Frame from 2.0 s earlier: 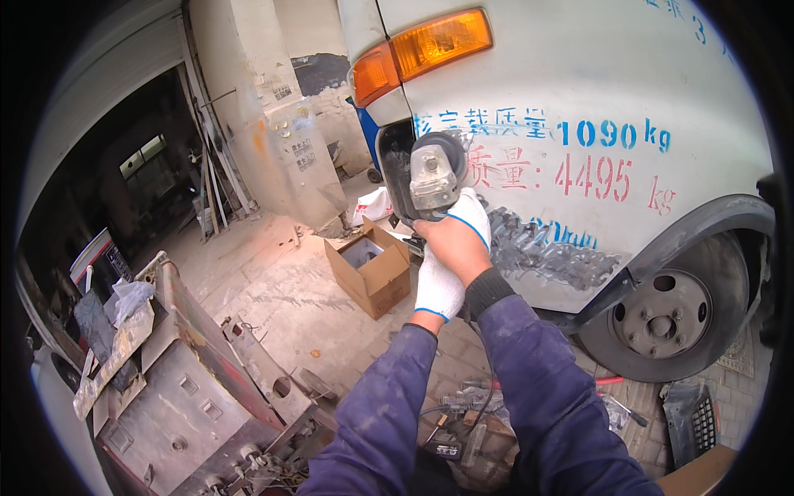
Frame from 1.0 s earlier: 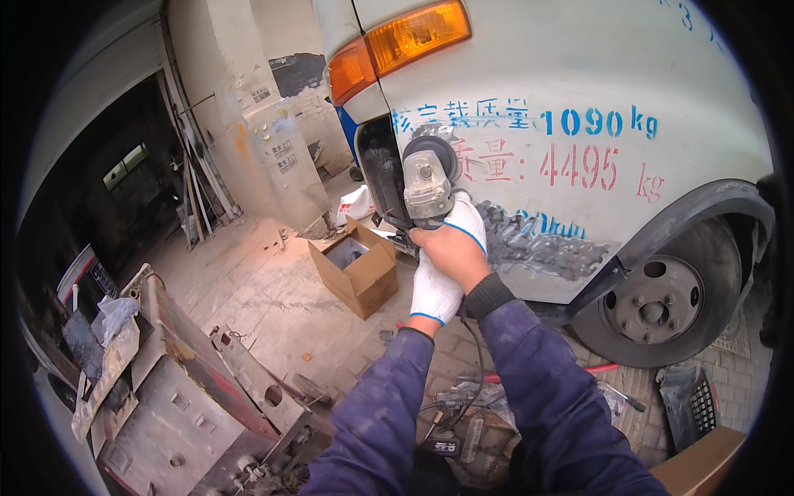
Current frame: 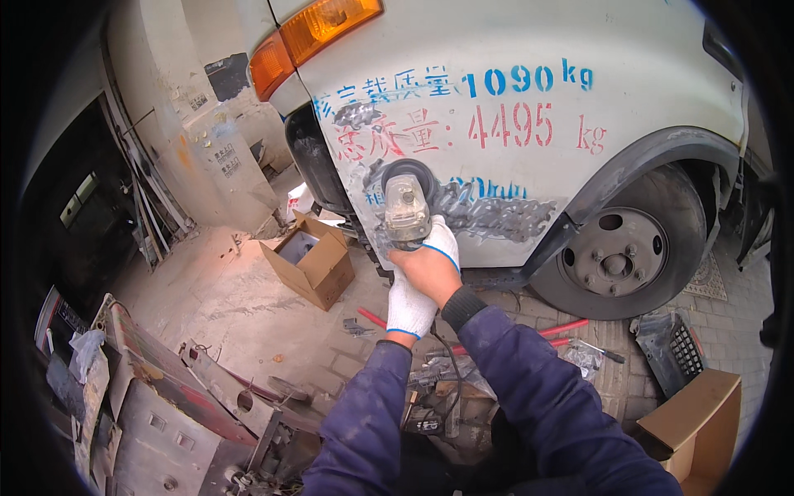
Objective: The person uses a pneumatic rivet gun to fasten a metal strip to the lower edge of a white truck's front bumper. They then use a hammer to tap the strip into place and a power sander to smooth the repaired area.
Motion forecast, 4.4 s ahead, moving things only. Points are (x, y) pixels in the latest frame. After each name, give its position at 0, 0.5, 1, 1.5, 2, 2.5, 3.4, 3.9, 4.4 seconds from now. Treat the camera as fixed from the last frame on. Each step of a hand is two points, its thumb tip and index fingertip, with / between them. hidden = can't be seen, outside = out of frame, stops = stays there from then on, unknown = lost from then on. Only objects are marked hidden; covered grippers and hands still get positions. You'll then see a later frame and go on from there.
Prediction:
corded angle grinder: (407, 228) (486, 263) (504, 269) (457, 283) (397, 295) (387, 294) (379, 286) (372, 265) (400, 305)
left hand: (433, 278)/(423, 255) (470, 308)/(453, 280) (466, 304)/(458, 277) (457, 323)/(437, 310) (422, 330)/(420, 319) (408, 326)/(412, 311) (402, 317)/(406, 302) (393, 304)/(398, 288) (440, 343)/(415, 342)
right hand: (395, 252)/(412, 233) (459, 281)/(463, 270) (475, 274)/(473, 271) (437, 307)/(437, 293) (393, 319)/(404, 303) (382, 315)/(396, 300) (377, 306)/(390, 288) (373, 294)/(386, 275) (394, 328)/(400, 312)

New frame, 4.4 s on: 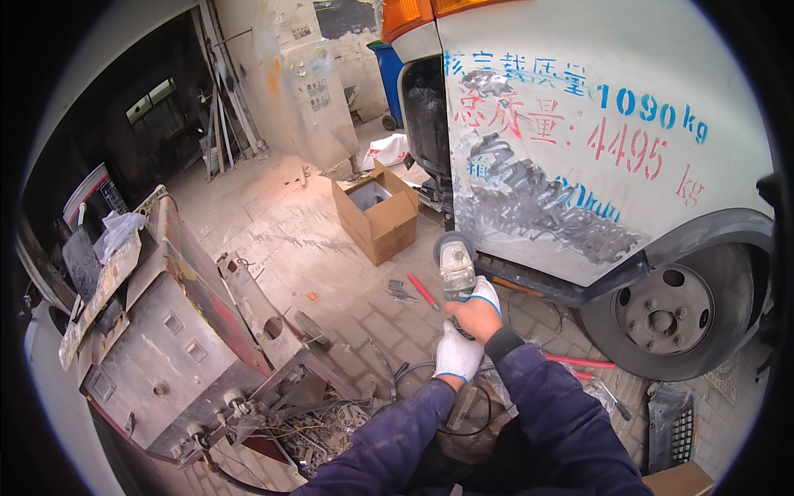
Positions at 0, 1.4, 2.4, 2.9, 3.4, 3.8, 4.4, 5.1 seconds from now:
corded angle grinder: (459, 283) (488, 389) (490, 396) (487, 401) (473, 399) (462, 396) (448, 394) (488, 425)
left hand: (483, 334)/(459, 324) (505, 432)/(477, 421) (501, 442)/(475, 432) (505, 445)/(479, 432) (457, 440)/(447, 422) (316, 455)/(308, 436) (226, 428)/(227, 400) (194, 393)/(189, 368)
right hand: (447, 304)/(457, 290) (474, 396)/(477, 395) (475, 415)/(478, 415) (477, 419)/(478, 421) (469, 413)/(469, 414) (464, 406)/(461, 408) (448, 395)/(442, 399) (484, 429)/(483, 433)

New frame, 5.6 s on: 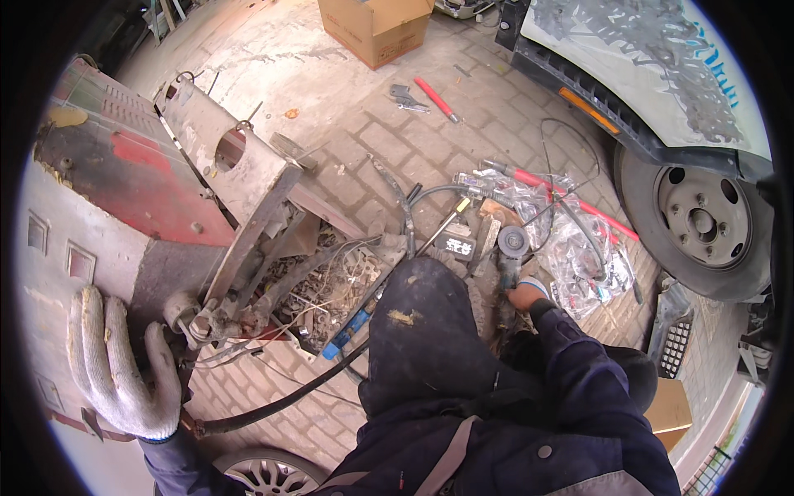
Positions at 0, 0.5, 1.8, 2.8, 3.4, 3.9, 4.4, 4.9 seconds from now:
left hand: (131, 328)/(106, 297) (137, 338)/(107, 301) (172, 406)/(162, 330) (85, 305)/(78, 248) (78, 303)/(72, 252) outside outside unknown
right hand: (506, 290)/(515, 291) (449, 228)/(446, 234) (571, 363)/(567, 369) (581, 424)/(571, 438) (604, 440)/(579, 446) unknown

